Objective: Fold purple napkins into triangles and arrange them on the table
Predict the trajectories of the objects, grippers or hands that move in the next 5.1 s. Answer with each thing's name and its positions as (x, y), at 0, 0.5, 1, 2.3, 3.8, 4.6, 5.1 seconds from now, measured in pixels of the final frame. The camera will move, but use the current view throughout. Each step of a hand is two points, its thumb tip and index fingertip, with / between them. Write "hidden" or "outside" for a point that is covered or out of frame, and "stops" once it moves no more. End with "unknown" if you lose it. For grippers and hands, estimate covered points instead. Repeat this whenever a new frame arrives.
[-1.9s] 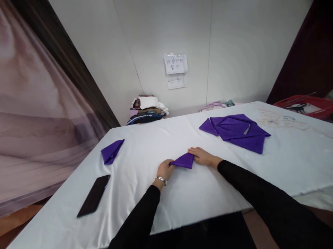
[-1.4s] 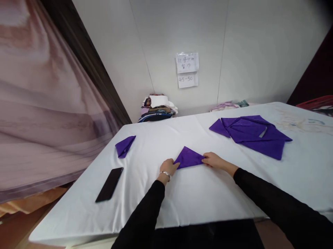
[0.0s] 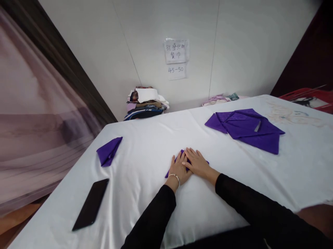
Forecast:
left hand: (193, 169)/(188, 153) (175, 179)/(168, 166) (190, 161)/(184, 152) (173, 168)/(175, 160) (179, 160)/(175, 152) (171, 170)/(169, 161) (192, 165)/(185, 155)
right hand: (183, 163)/(184, 151) (192, 167)/(190, 153) (191, 166)/(189, 152) (185, 165)/(184, 150) (191, 165)/(189, 152) unknown

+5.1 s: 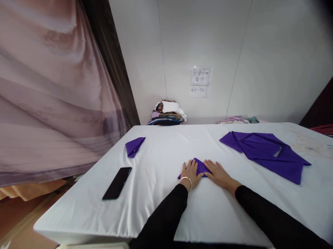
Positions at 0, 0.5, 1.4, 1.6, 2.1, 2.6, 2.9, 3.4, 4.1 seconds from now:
left hand: (203, 172)/(198, 162) (202, 175)/(199, 162) (190, 178)/(184, 165) (182, 178)/(178, 168) (207, 172)/(199, 161) (205, 175)/(202, 161) (203, 177)/(197, 162) (183, 181)/(177, 171) (197, 167)/(196, 166)
right hand: (205, 173)/(203, 162) (187, 168)/(186, 158) (204, 171)/(203, 158) (204, 172)/(204, 159) (206, 172)/(204, 162) (190, 167)/(189, 157) (195, 170)/(193, 159) (206, 174)/(205, 162) (209, 172)/(208, 159)

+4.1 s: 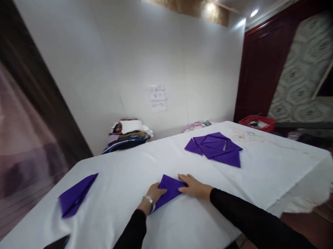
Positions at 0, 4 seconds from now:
purple napkin folded into a triangle: (170, 187) (234, 137)
right hand: (180, 191)/(178, 175) (242, 139)/(241, 140)

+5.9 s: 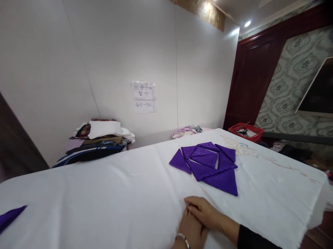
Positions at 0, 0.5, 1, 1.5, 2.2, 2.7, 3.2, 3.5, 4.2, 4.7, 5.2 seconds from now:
purple satin napkin: (9, 217) (9, 217) outside (122, 207) (141, 240) (133, 232) outside outside outside outside outside
left hand: (208, 227)/(207, 207) outside outside (88, 217)/(98, 215) outside/(121, 239) outside/(104, 248) outside outside outside outside outside
right hand: (190, 208)/(183, 199) outside unknown

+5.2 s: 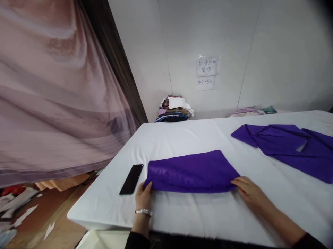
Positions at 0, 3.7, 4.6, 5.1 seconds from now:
purple satin napkin: (190, 173) (202, 172) (193, 148) (201, 170)
left hand: (151, 181)/(150, 183) (174, 172)/(175, 156) (161, 168)/(166, 165) (162, 203)/(173, 191)
right hand: (237, 189)/(228, 185) (232, 183)/(230, 180) (246, 157)/(238, 156) (261, 200)/(254, 201)

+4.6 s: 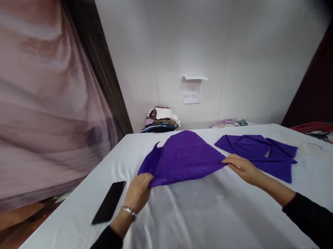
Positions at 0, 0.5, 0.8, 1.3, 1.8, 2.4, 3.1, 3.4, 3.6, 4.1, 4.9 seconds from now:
purple satin napkin: (182, 160) (191, 183) (196, 199) (192, 179) (188, 173) (186, 175) (186, 175) (186, 175) (186, 176) (180, 173) (181, 171)
left hand: (148, 184)/(154, 181) (148, 228)/(161, 211) outside/(164, 225) (152, 184)/(152, 179) (151, 168)/(152, 166) (150, 167)/(148, 165) (149, 166)/(146, 165) (149, 165)/(147, 164) (150, 166)/(146, 165) (149, 162)/(145, 163) (156, 178)/(152, 173)
right hand: (229, 165)/(223, 164) (246, 207)/(241, 209) unknown

